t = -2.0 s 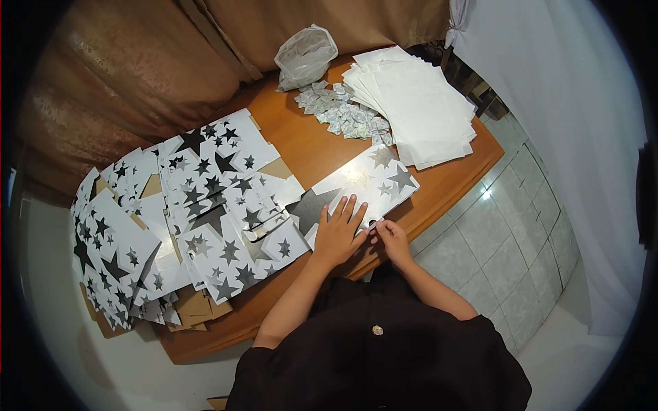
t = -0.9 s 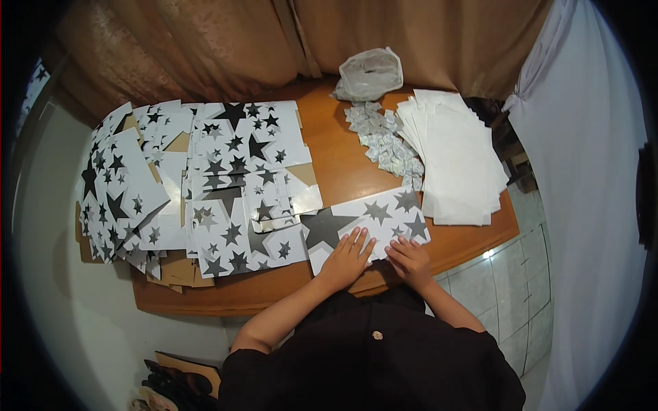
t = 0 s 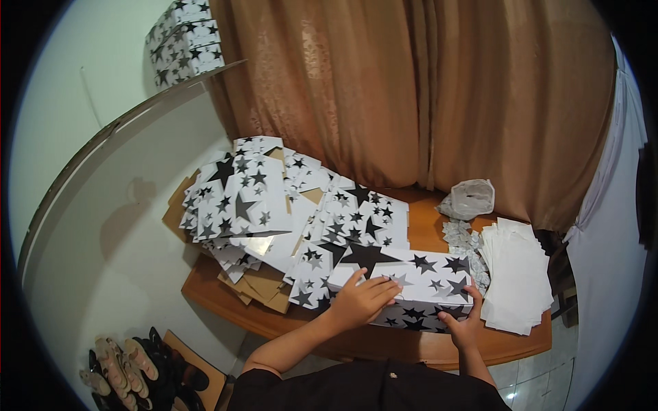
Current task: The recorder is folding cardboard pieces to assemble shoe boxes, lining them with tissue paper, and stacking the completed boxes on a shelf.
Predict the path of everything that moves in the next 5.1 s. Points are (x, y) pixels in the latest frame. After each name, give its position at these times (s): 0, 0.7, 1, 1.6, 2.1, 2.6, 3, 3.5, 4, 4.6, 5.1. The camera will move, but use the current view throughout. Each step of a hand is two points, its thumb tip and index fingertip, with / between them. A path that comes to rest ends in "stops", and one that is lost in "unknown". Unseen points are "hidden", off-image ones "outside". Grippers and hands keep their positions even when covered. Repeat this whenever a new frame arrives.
star-patterned shoe box: (405, 285) (313, 233) (271, 180) (182, 66) (152, 33) (159, 26) outside outside outside stops
left hand: (392, 301)/(398, 288) (308, 287)/(289, 257) (257, 237)/(229, 209) (180, 129)/(150, 90) (164, 121)/(152, 98) (158, 116)/(154, 102) (155, 115)/(152, 106) (214, 93)/(211, 73) (215, 92)/(211, 76) (217, 93)/(211, 80) (218, 92)/(212, 81)
right hand: (439, 317)/(465, 287) (361, 283)/(390, 234) (325, 250)/(364, 183) (221, 86)/(251, 42) (175, 24)/outside (185, 13)/outside outside outside outside (170, 7)/outside (176, 3)/outside

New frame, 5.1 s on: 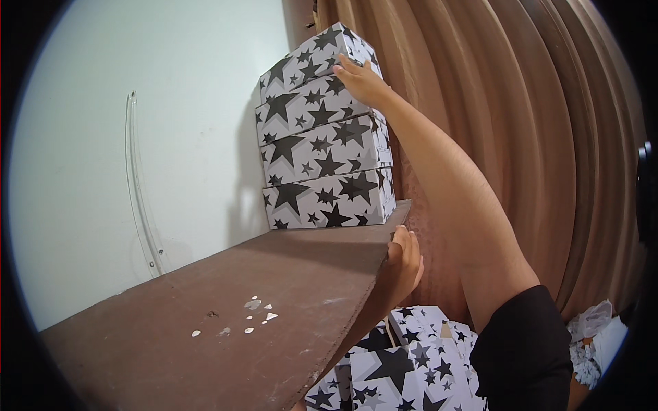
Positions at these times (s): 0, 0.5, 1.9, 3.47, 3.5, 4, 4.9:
star-patterned shoe box: (317, 62) (314, 66) (600, 142) stops
star-patterned shoe box: hidden hidden (507, 401) (513, 386) (514, 384) (550, 379) outside
right hand: (334, 68)/(338, 57) (342, 71)/(355, 64) outside unknown

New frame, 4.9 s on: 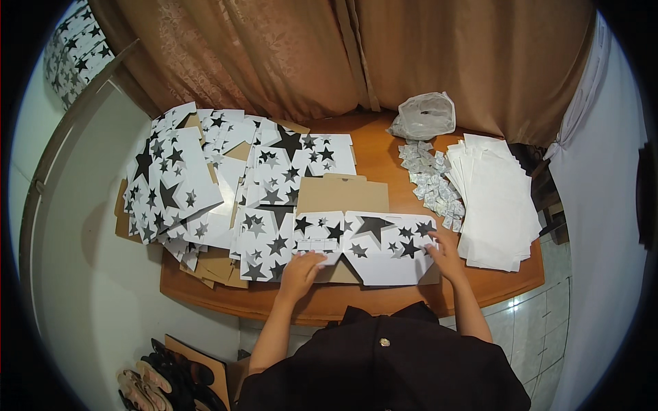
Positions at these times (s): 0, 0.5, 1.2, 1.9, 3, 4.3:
star-patterned shoe box: (360, 234) (356, 228) (372, 232) (380, 270) (383, 278) (373, 244)
left hand: (321, 267)/(323, 258) (255, 233)/(268, 232) (285, 246)/(298, 241) (285, 246)/(308, 239) (321, 255)/(337, 254) (326, 245)/(338, 247)
right hand: (428, 250)/(431, 234) (419, 264)/(442, 226) (429, 235)/(441, 211) (460, 257)/(451, 235) (446, 247)/(433, 243) (450, 212)/(434, 218)

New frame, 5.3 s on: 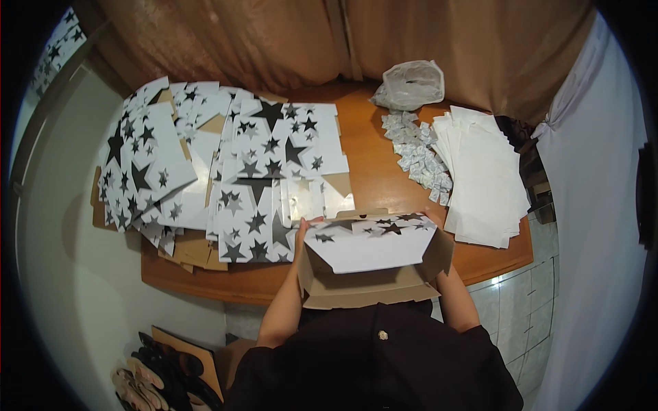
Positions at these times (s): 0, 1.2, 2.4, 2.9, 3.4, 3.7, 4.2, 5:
star-patterned shoe box: (372, 257) (375, 254) (377, 228) (375, 234) (366, 232) (368, 233) (368, 236) (359, 226)
left hand: (302, 219)/(324, 219) (314, 264)/(303, 227) (352, 217)/(365, 191) (362, 265)/(361, 207) (350, 236)/(357, 203) (362, 232)/(359, 204) (383, 257)/(376, 237) (274, 237)/(248, 229)
right hand: (430, 220)/(422, 219) (456, 240)/(442, 216) (453, 227)/(458, 212) (443, 273)/(447, 212) (414, 244)/(428, 221) (406, 251)/(407, 230) (405, 246)/(407, 231) (402, 208)/(405, 185)

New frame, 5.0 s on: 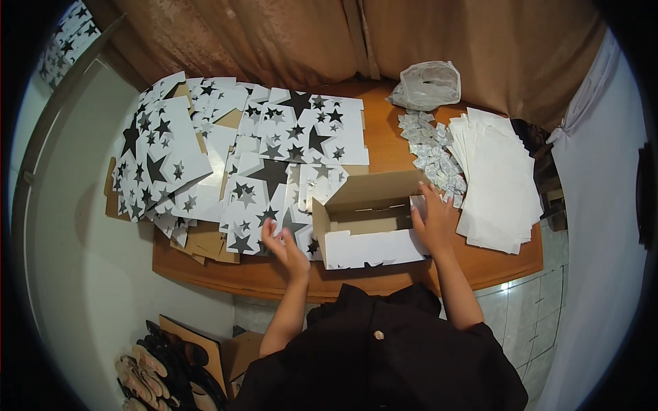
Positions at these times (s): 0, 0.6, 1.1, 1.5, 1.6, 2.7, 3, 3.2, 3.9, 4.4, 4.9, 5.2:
star-patterned shoe box: (374, 224) (377, 225) (384, 234) (381, 235) (381, 235) (385, 248) (407, 212) (390, 216) (381, 213) (380, 212) (381, 212) (384, 205)
left hand: (289, 230)/(264, 221) (344, 231)/(320, 212) (332, 211)/(329, 195) (347, 219)/(337, 206) (345, 218)/(336, 208) (323, 228)/(325, 225) (288, 206)/(298, 186) (338, 236)/(328, 210) (337, 255)/(344, 232) (339, 257)/(333, 238) (347, 252)/(339, 230) (399, 249)/(407, 239)
right hand: (417, 209)/(421, 186) (406, 222)/(413, 194) (439, 210)/(433, 194) (423, 229)/(430, 194) (422, 229)/(430, 193) (452, 205)/(445, 213) (503, 198)/(496, 196) (457, 227)/(458, 214) (432, 255)/(427, 237) (347, 260)/(335, 248) (350, 243)/(342, 234) (438, 231)/(440, 214)

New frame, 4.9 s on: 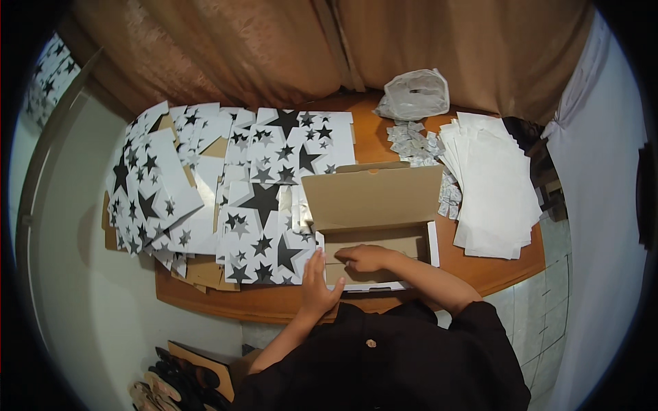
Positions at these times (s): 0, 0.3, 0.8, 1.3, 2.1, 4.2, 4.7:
white tissue paper sheet: (497, 190) (497, 190) (497, 190) (504, 195) (489, 217) (379, 244) (376, 239)
left hand: (343, 278)/(333, 258) (395, 269)/(403, 258) (403, 282)/(409, 262) (399, 280)/(402, 266) (427, 239)/(431, 203) (386, 264)/(388, 262) (398, 253)/(402, 250)
right hand: (347, 266)/(338, 257) (433, 249)/(434, 231) (425, 268)/(422, 255) (456, 246)/(466, 230) (493, 235)/(487, 226) (443, 224)/(444, 216) (438, 228)/(439, 226)

